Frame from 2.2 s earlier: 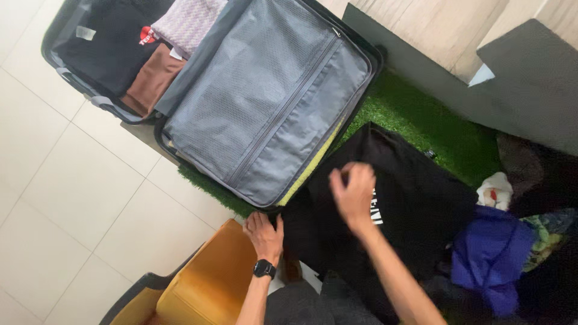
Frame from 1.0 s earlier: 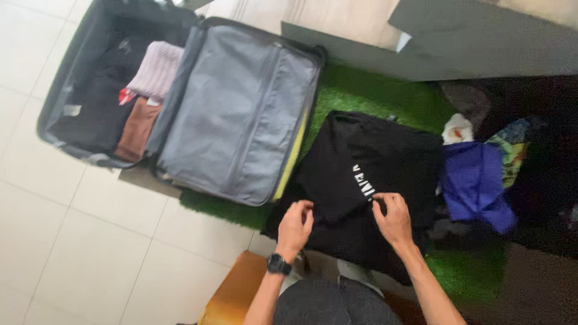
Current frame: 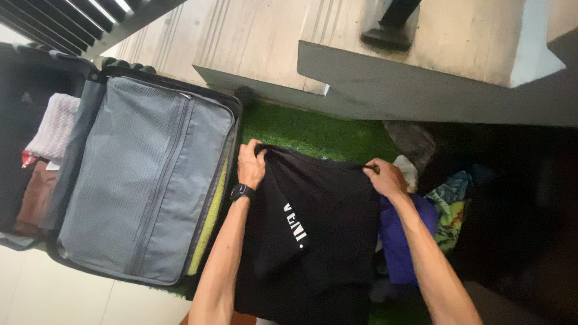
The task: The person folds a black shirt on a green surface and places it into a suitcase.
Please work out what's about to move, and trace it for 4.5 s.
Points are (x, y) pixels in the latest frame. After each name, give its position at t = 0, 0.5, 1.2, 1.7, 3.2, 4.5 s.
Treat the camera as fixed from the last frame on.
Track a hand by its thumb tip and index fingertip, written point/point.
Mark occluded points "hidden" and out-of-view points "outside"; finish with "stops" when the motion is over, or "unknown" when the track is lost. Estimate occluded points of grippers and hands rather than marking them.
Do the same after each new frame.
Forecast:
black T-shirt with white lettering: (307, 237) (313, 206) (306, 213) (302, 223) (286, 221) (289, 245)
left hand: (263, 151)/(258, 145) (264, 109)/(257, 102) (292, 177)/(278, 156) (251, 232)/(232, 215) (203, 296)/(193, 296) outside/(353, 317)
right hand: (365, 169)/(368, 167) (370, 124)/(375, 124) (330, 181)/(335, 154) (275, 228)/(269, 205) outside/(303, 319) (377, 227)/(359, 221)

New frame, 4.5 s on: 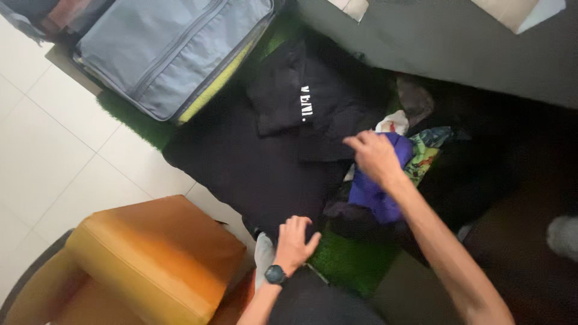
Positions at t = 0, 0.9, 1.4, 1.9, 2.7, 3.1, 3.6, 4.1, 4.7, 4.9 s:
black T-shirt with white lettering: (280, 144) (282, 137) (284, 132) (273, 126) (272, 123) (267, 122) (270, 123) (278, 112) stops
left hand: (317, 234)/(308, 223) (293, 245)/(293, 234) (267, 242)/(268, 237) (226, 200)/(228, 196) (300, 129)/(296, 124) (296, 128)/(293, 126) (307, 114)/(304, 116) (326, 124)/(326, 108) (331, 135)/(334, 112) (330, 136)/(333, 115)
right hand: (360, 152)/(347, 141) (385, 116)/(375, 111) (389, 108)/(382, 102) (357, 83)/(358, 80) (321, 114)/(318, 104) (316, 106)/(313, 94) (349, 76)/(355, 75) (329, 92)/(340, 74) (341, 80)/(348, 65) (326, 95)/(332, 78)

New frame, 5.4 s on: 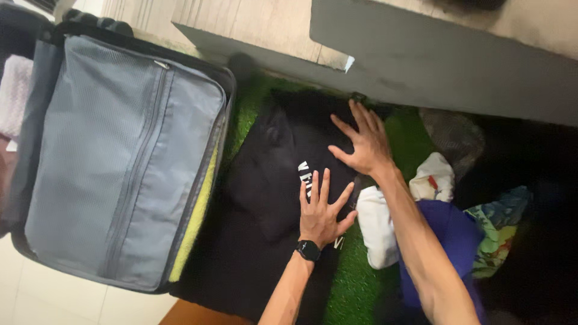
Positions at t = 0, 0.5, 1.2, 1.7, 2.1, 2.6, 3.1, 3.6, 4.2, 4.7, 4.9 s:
black T-shirt with white lettering: (280, 208) (281, 207) (283, 215) (280, 222) (282, 219) (279, 221) (278, 224) (276, 231) (272, 239) (280, 227) (280, 222)
left hand: (356, 212)/(352, 183) (354, 213)/(345, 184) (289, 274)/(280, 267) (280, 284)/(280, 291) (274, 305)/(266, 309) (272, 322)/(265, 317) (268, 312)/(263, 309) (267, 323)/(265, 319) outside (268, 310)/(267, 309) (264, 322)/(259, 315)
right hand: (331, 148)/(332, 117) (329, 171)/(327, 147) (324, 170)/(323, 142) (299, 224)/(304, 217) (297, 220)/(303, 211) (296, 228)/(298, 220) (280, 292)/(274, 284) (283, 293)/(280, 289) (274, 315)/(273, 312) (265, 307)/(258, 297) (286, 290)/(281, 276)

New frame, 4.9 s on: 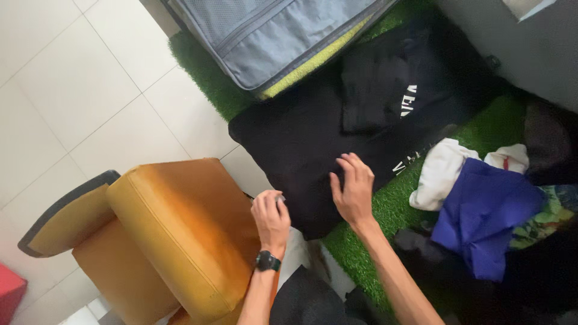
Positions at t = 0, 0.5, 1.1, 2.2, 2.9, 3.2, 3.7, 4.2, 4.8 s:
black T-shirt with white lettering: (359, 125) (358, 124) (360, 121) (347, 132) (360, 142) (359, 147) (367, 143) (364, 130) (363, 124)
left hand: (280, 201)/(279, 194) (331, 225)/(319, 191) (330, 239)/(334, 219) (356, 201)/(366, 183) (372, 217)/(376, 202) (378, 220)/(384, 203) (346, 223)/(350, 200) (257, 128)/(251, 117) (247, 144)/(243, 140)
right hand: (331, 176)/(339, 160) (329, 189)/(334, 164) (400, 163)/(414, 156) (459, 110)/(455, 118) (488, 115)/(484, 121) (483, 121)/(481, 126) (384, 147)/(402, 127) (311, 114)/(310, 93) (277, 132)/(275, 115)

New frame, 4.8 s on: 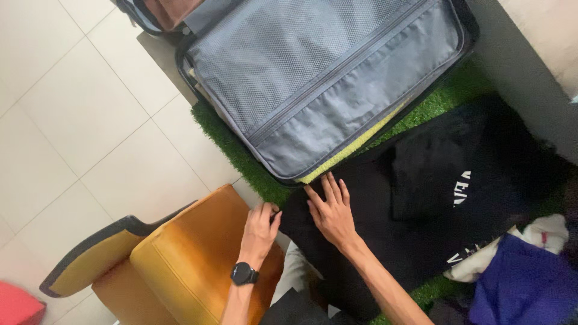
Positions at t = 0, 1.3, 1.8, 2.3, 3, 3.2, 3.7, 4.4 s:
black T-shirt with white lettering: (411, 208) (400, 206) (403, 211) (415, 226) (421, 231) (414, 236) (422, 239) (416, 232)
left hand: (279, 215)/(274, 211) (312, 192)/(305, 188) (317, 207)/(314, 202) (346, 260)/(345, 252) (328, 277)/(328, 275) (328, 279)/(330, 274) (300, 289)/(305, 284) (279, 237)/(277, 232)
right hand: (310, 202)/(307, 185) (440, 123)/(437, 116) (454, 114)/(451, 110) (489, 159)/(487, 151) (500, 170)/(500, 165) (499, 182)/(499, 175) (383, 267)/(383, 263) (326, 278)/(328, 277)

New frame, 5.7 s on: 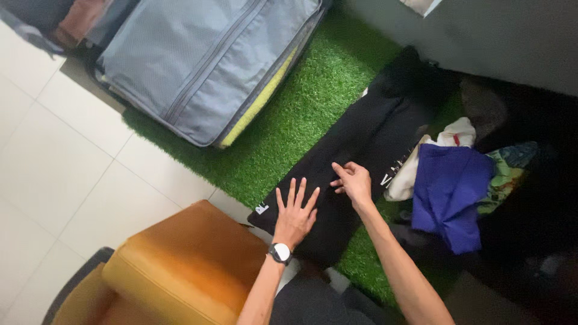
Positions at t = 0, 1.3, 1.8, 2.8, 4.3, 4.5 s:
black T-shirt with white lettering: (352, 162) (344, 161) (350, 158) (360, 143) stops
left hand: (315, 211)/(317, 187) (315, 213)/(321, 198) (360, 156)/(369, 132) (357, 156)/(371, 134) stops
right hand: (334, 163)/(337, 169) (364, 130)/(362, 137) (384, 105)/(380, 118) (398, 65)/(414, 54) (366, 90)/(385, 64) (367, 88)/(384, 58)

